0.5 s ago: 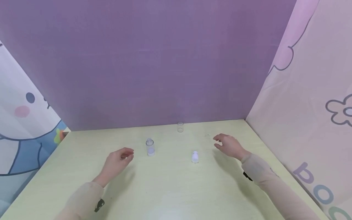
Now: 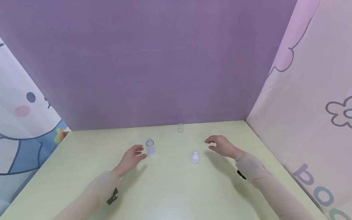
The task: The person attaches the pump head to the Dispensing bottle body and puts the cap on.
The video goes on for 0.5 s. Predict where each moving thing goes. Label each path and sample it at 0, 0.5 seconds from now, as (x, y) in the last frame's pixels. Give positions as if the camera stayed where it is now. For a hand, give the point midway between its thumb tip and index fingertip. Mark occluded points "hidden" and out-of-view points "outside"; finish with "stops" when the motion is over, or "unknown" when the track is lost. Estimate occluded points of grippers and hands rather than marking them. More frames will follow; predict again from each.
right hand: (206, 145) (195, 154)

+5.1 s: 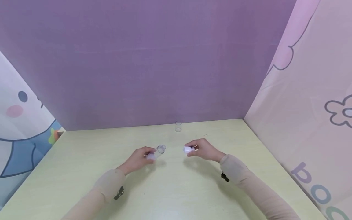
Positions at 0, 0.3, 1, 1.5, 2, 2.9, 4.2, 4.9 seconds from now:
clear dispensing bottle body with white base: (156, 153) (157, 153) (159, 154) (160, 154) (162, 154) (163, 154) stops
white pump head: (188, 149) (187, 149) (184, 148) (182, 149) (181, 149) stops
left hand: (154, 156) (154, 157) (156, 158) (157, 157) (159, 157) (161, 157) stops
right hand: (185, 151) (184, 151) (181, 151) (179, 151) (178, 152) stops

